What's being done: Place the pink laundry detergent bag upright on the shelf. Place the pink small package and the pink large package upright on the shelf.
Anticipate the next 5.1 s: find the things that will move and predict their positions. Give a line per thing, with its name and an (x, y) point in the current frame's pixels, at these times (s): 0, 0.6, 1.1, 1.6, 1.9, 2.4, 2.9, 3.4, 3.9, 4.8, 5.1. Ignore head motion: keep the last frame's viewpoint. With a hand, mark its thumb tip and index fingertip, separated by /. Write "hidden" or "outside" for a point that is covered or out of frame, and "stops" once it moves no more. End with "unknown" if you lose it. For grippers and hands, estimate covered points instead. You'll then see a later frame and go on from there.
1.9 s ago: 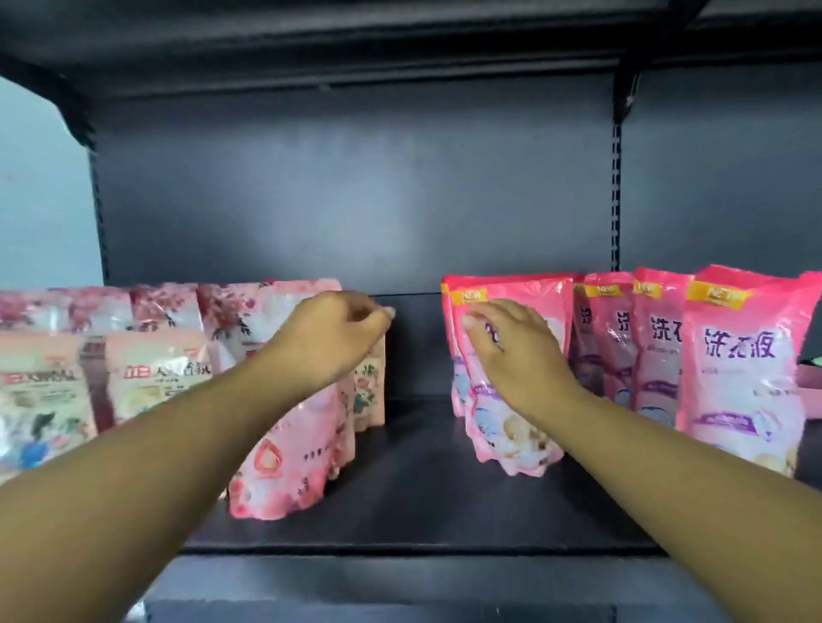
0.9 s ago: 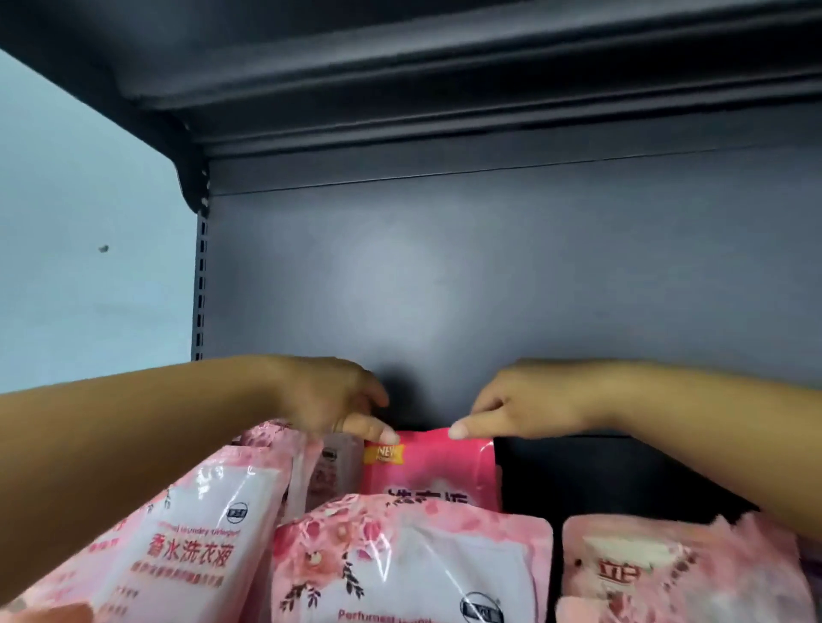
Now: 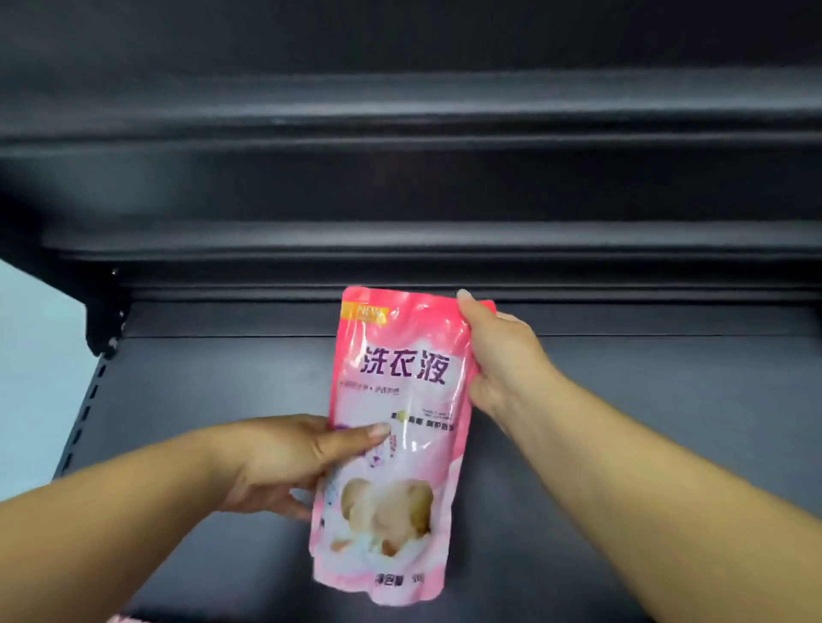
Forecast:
bright pink detergent pouch: (396, 443) (543, 382) hidden hidden hidden hidden hidden hidden hidden hidden hidden
left hand: (401, 424)/(388, 461) (511, 289)/(515, 359) unknown
right hand: (449, 294)/(453, 311) (530, 296)/(498, 332) unknown

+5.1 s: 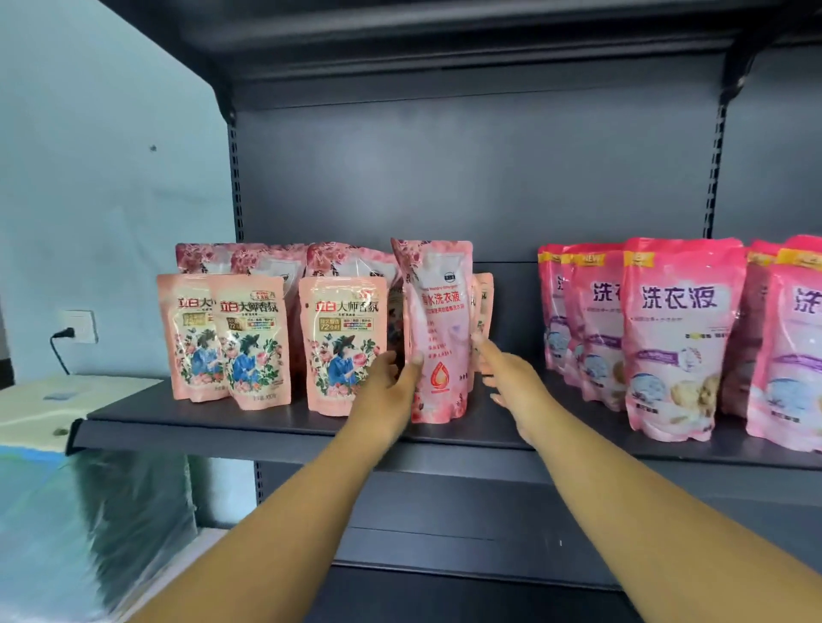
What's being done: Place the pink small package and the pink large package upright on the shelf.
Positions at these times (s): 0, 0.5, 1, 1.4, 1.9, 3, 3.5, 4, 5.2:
large pale pink floral pouch: (437, 330) (488, 335) (533, 325) (540, 325) (547, 325) (512, 319) (489, 308) (472, 302) (484, 298)
small peach pouch: (431, 333) (431, 333) (449, 333) (460, 330) (464, 329) (387, 321) stops
left hand: (417, 346)/(401, 343) (456, 336)/(442, 310) (442, 315)/(439, 318) (452, 305)/(425, 308) (446, 302)/(448, 316) (482, 306)/(477, 324) (467, 293)/(472, 315) (456, 295)/(464, 310) (452, 302)/(457, 300)
right hand: (466, 331)/(461, 352) (502, 307)/(504, 318) (543, 304)/(556, 313) (548, 306)/(563, 314) (555, 309)/(569, 316) (530, 299)/(530, 313) (517, 297)/(506, 313) (497, 293)/(487, 312) (483, 296)/(480, 306)

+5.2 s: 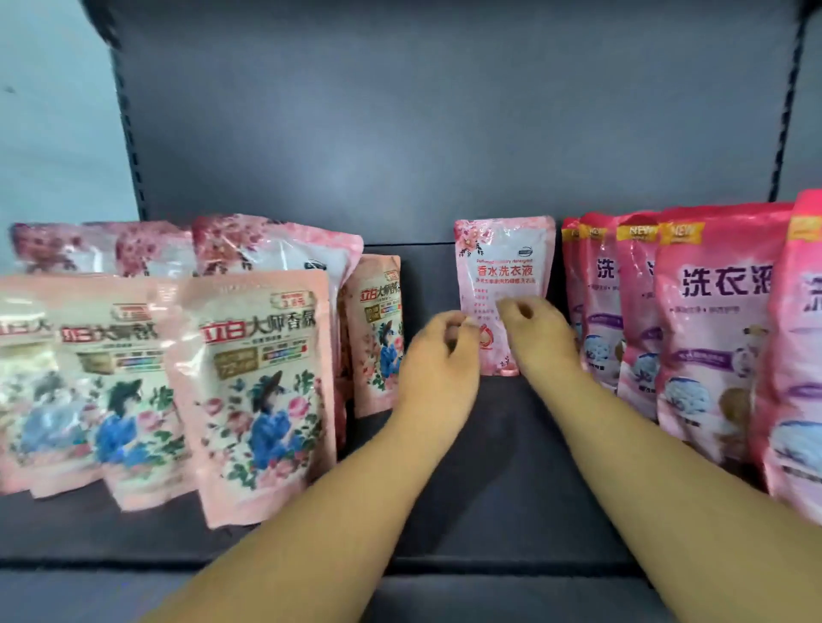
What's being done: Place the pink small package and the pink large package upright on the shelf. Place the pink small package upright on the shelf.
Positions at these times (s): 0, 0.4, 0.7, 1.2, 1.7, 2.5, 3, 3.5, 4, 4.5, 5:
large pale pink floral pouch: (283, 259) (283, 259) (290, 263) (300, 341) (362, 354) (431, 351) (518, 317) (499, 298) (498, 301) (513, 292) (513, 292)
small peach pouch: (254, 396) (254, 396) (262, 391) (153, 389) (148, 402) stops
left hand: (462, 309)/(468, 304) (225, 342)/(150, 307) (228, 396)/(229, 392) (148, 393)/(109, 394) (288, 401)/(241, 351) (409, 366)/(411, 361) (506, 321)/(487, 328) (516, 302)/(496, 316) (494, 316)/(463, 325) (372, 230)/(369, 225) outside
right hand: (500, 293)/(494, 307) (312, 271)/(288, 316) (303, 268)/(288, 310) (301, 314)/(301, 334) (379, 318)/(374, 341) (462, 327)/(445, 339) (563, 295)/(547, 325) (526, 291)/(527, 313) (530, 306)/(524, 331) (411, 256)/(434, 289) (36, 213)/(122, 252)

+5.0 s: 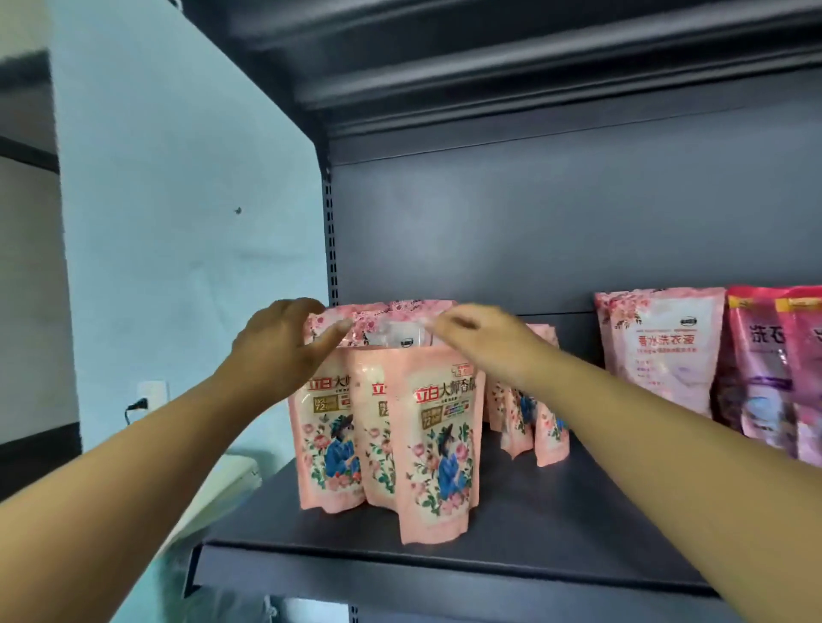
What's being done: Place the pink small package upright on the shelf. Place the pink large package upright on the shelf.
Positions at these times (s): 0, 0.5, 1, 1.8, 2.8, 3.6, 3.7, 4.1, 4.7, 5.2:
small peach pouch: (437, 443) (450, 440) (552, 427) (537, 408) (518, 415) stops
small peach pouch: (376, 430) (377, 440) (496, 415) hidden hidden hidden hidden hidden hidden hidden
small peach pouch: (327, 430) (347, 432) (474, 413) (475, 398) (458, 397) stops
large pale pink floral pouch: (398, 328) (398, 328) (398, 328) (398, 328) (394, 383) (602, 376) (675, 375) (689, 387) stops
left hand: (346, 316)/(322, 307) (343, 361)/(363, 387) (485, 354)/(489, 363) (444, 362)/(454, 386) (376, 406)/(375, 396) (578, 421)/(561, 389) (664, 389)/(636, 369) (681, 367)/(666, 372) (696, 368)/(683, 361) (664, 388)/(618, 383)
right hand: (413, 315)/(423, 335) (401, 370)/(434, 367) (514, 349)/(539, 346) (496, 347)/(505, 320) (376, 391)/(394, 384) (620, 392)/(618, 382) (712, 373)/(707, 374) (729, 357)/(723, 367) (736, 350)/(720, 365) (737, 380)/(724, 399)

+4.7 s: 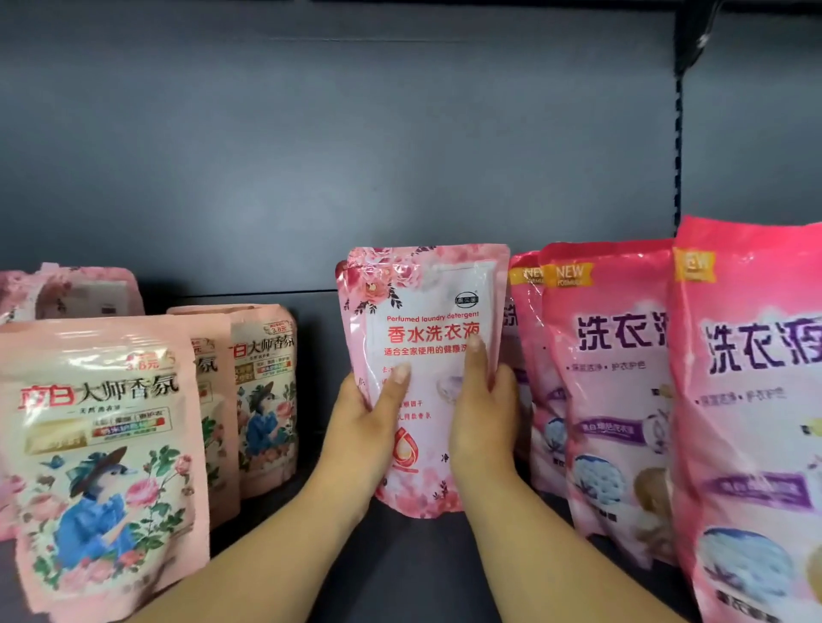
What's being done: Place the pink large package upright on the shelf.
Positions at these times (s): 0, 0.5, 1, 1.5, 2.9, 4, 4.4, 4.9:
large pale pink floral pouch: outside outside outside outside outside (421, 396) (401, 399) (409, 397)
left hand: (411, 362)/(419, 350) (386, 390)/(348, 382) outside outside unknown
right hand: (472, 334)/(463, 353) (468, 374)/(470, 397) outside outside unknown

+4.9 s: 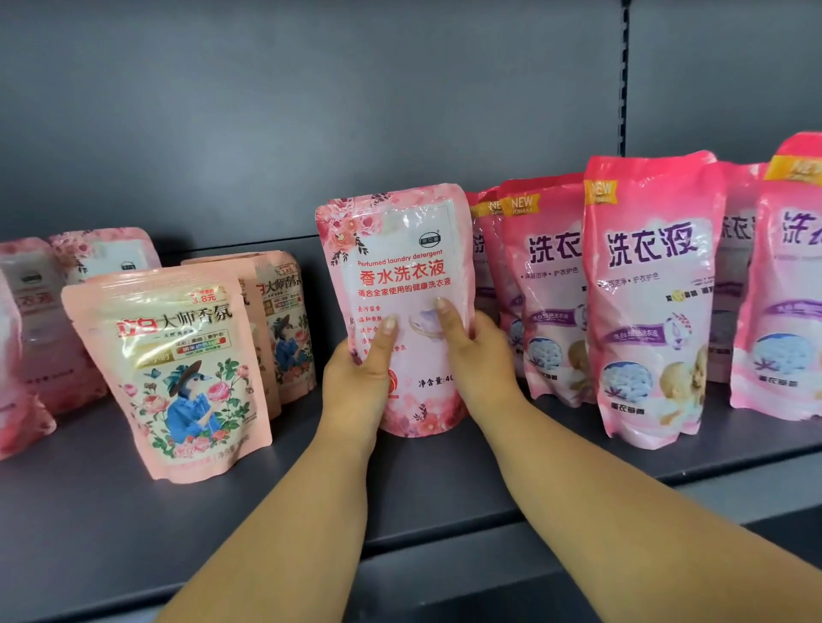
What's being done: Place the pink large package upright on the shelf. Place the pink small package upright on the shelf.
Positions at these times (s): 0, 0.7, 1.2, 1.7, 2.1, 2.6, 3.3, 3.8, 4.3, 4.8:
small peach pouch: (177, 372) (177, 372) (177, 372) (177, 372) (177, 372) (182, 373) (188, 373) (190, 375) (168, 374) (133, 381)
large pale pink floral pouch: (18, 366) (18, 366) (18, 366) outside outside (27, 286) (338, 345) (370, 347) (367, 340) (293, 347)
left hand: (393, 313)/(394, 319) (237, 529)/(220, 551) outside outside outside outside (188, 378)/(184, 368) (181, 380)/(177, 365) (168, 370)/(171, 346) (137, 369)/(141, 358)
right hand: (433, 298)/(436, 314) (320, 468)/(336, 439) outside outside/(22, 386) outside outside (306, 387)/(328, 372) (339, 386)/(363, 392) (342, 378)/(367, 374) (137, 397)/(222, 308)

